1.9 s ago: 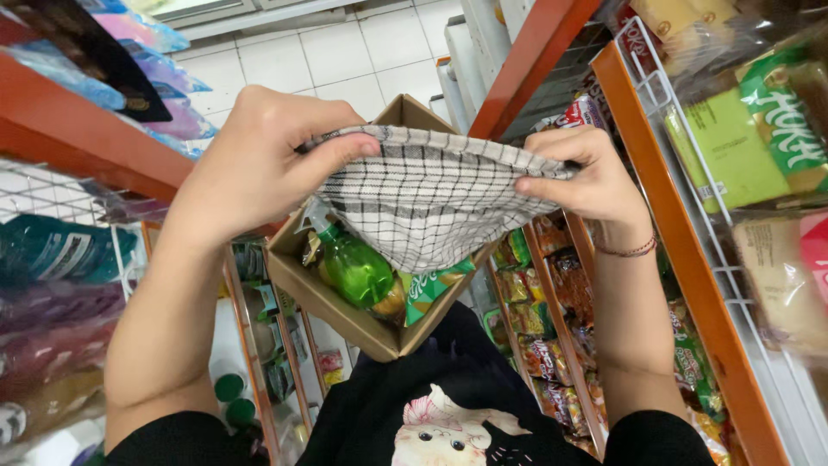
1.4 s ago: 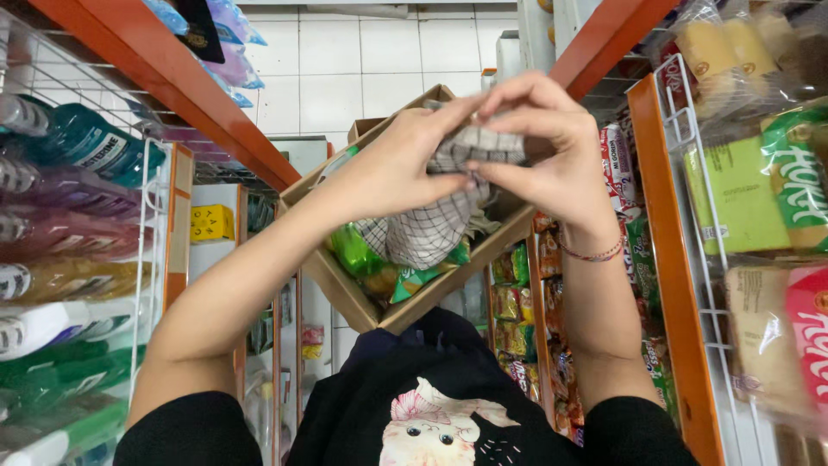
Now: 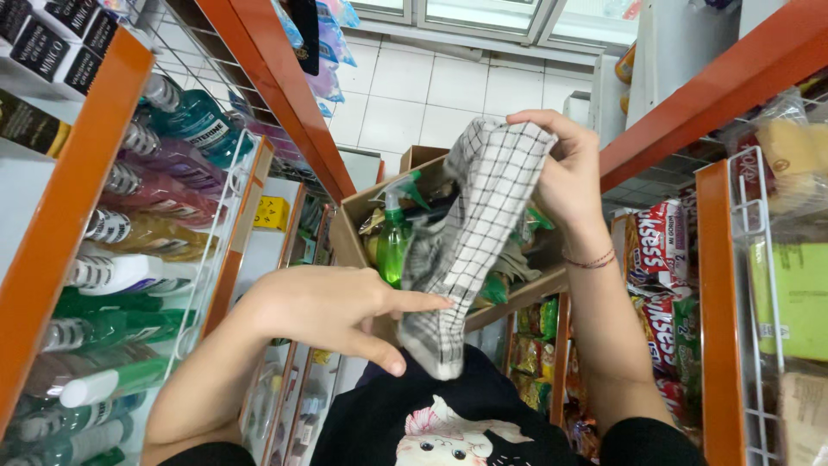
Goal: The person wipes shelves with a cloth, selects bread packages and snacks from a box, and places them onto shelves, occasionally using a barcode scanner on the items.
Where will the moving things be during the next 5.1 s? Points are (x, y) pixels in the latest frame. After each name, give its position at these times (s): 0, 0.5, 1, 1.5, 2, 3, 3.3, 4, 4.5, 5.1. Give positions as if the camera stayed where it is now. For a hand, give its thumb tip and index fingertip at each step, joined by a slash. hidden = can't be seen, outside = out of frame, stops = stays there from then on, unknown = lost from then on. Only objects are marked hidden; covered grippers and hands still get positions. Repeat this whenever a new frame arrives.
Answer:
white checkered cloth: (472, 227) (486, 244) (460, 191) (479, 180) (428, 196) (499, 260) (603, 233) hidden hidden hidden
left hand: (412, 354)/(457, 284) (458, 231)/(469, 161) (443, 210)/(443, 164) (395, 153)/(405, 152) (429, 214)/(426, 149) (499, 296)/(525, 226) (563, 264)/(611, 197) unknown
right hand: (512, 142)/(510, 124) (513, 159)/(538, 156) (501, 172)/(501, 157) (547, 137)/(556, 120) (447, 268)/(441, 238) (521, 250)/(495, 235) (619, 366)/(617, 337) unknown

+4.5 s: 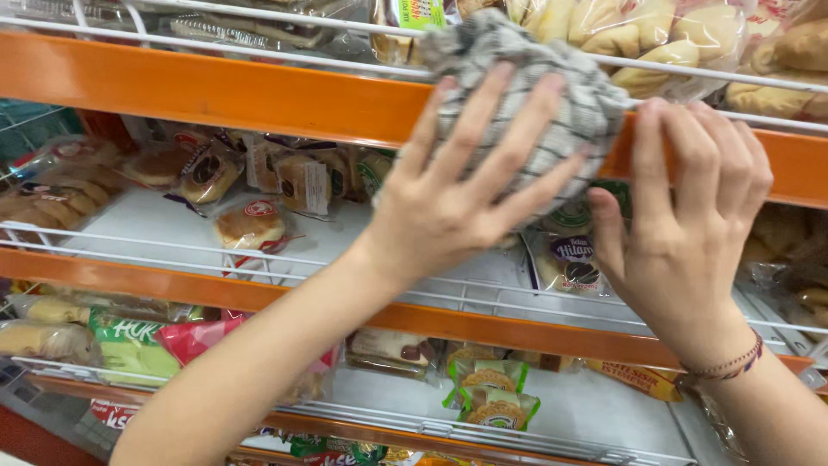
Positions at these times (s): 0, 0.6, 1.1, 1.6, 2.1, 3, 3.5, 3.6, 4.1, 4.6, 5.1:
white checkered cloth: (524, 116) (464, 84) (256, 93) (562, 116) outside outside outside outside (435, 124) (279, 70) outside
left hand: (523, 178)/(571, 147) (507, 149)/(575, 93) (282, 123)/(318, 70) (601, 159)/(671, 143) outside outside outside outside (449, 163)/(494, 143) (313, 144)/(341, 106) outside
right hand: (593, 186)/(649, 108) (559, 181)/(579, 125) (539, 172)/(570, 157) (649, 180)/(681, 146) outside outside outside outside (613, 246)/(635, 216) (316, 193)/(344, 99) (138, 168)/(115, 85)

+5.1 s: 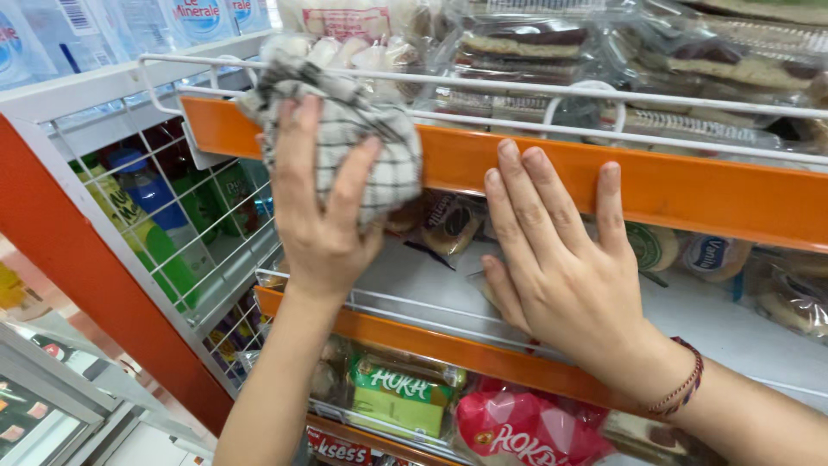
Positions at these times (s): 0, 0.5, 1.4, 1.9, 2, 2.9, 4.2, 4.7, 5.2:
white checkered cloth: (343, 136) (314, 124) (419, 326) (422, 334) (406, 330) (351, 341) (506, 319) (654, 367) outside
left hand: (374, 175)/(368, 137) (382, 174)/(348, 127) (443, 373)/(466, 363) (438, 383)/(440, 380) (421, 368)/(420, 367) (383, 363)/(397, 353) (562, 368)/(576, 350) (682, 438)/(705, 408) outside
right hand: (492, 254)/(497, 175) (486, 232)/(492, 163) (527, 400)/(517, 349) (523, 385)/(509, 352) (524, 383)/(510, 354) (529, 388)/(523, 382) outside/(708, 436) outside/(779, 464) outside

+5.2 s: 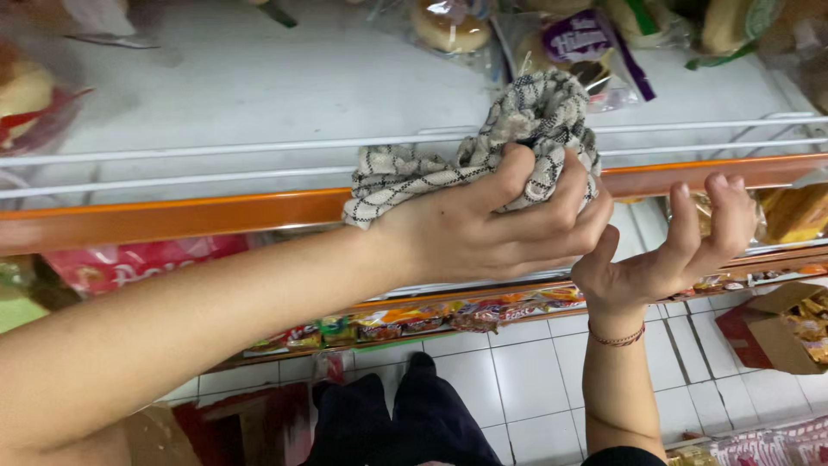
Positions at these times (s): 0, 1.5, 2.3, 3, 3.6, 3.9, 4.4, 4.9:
white checkered cloth: (505, 149) (813, 170) (730, 192) outside (521, 295) (553, 283) (596, 280) (485, 299)
left hand: (550, 230)/(575, 189) outside (792, 200)/(826, 176) (824, 304)/outside (544, 308)/(580, 295) (588, 304)/(623, 289) (615, 309)/(630, 301) (502, 319)/(523, 323)
right hand: (614, 216)/(682, 183) (802, 202)/outside outside (795, 286)/outside (647, 316)/(666, 305) (655, 318)/(672, 305) (646, 297)/(660, 284) (580, 320)/(590, 312)

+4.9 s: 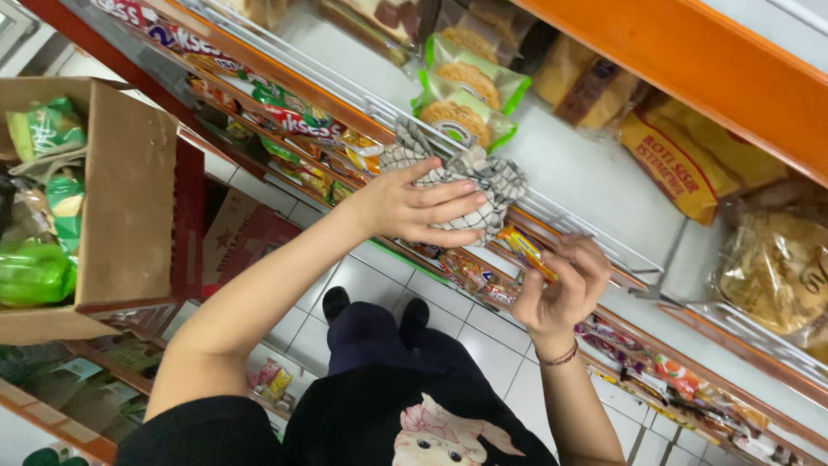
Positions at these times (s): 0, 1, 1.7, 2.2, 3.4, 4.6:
white checkered cloth: (459, 181) (314, 82) (256, 67) outside outside outside
left hand: (464, 215)/(477, 226) (329, 114)/(288, 95) (270, 72)/(224, 66) (147, 5)/outside outside (177, 263)/(167, 256)
right hand: (534, 263)/(548, 255) (355, 160)/(345, 145) (259, 103)/(238, 81) (186, 69)/(145, 23) (176, 58)/(159, 11) (214, 223)/(193, 205)

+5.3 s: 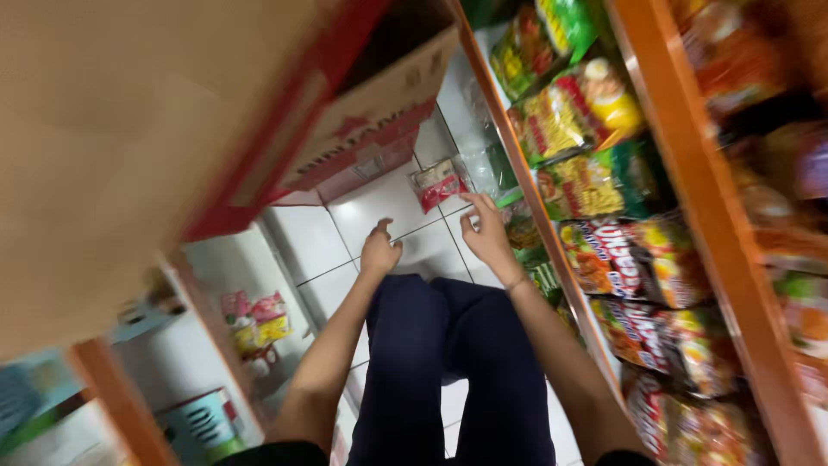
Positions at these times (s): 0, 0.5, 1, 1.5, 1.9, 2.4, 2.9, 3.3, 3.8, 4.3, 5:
pink Aoka bread package: (439, 185) (436, 183) (435, 179) (443, 191) (522, 269) hidden hidden hidden hidden hidden hidden
left hand: (401, 240)/(393, 219) (435, 201)/(424, 211) (433, 195)/(429, 198) (446, 213)/(437, 212) (498, 308)/(489, 284) outside/(621, 353) unknown
right hand: (461, 214)/(456, 190) (440, 193)/(438, 178) (442, 198)/(441, 183) (452, 195)/(447, 183) (499, 254)/(491, 240) outside/(667, 380) unknown

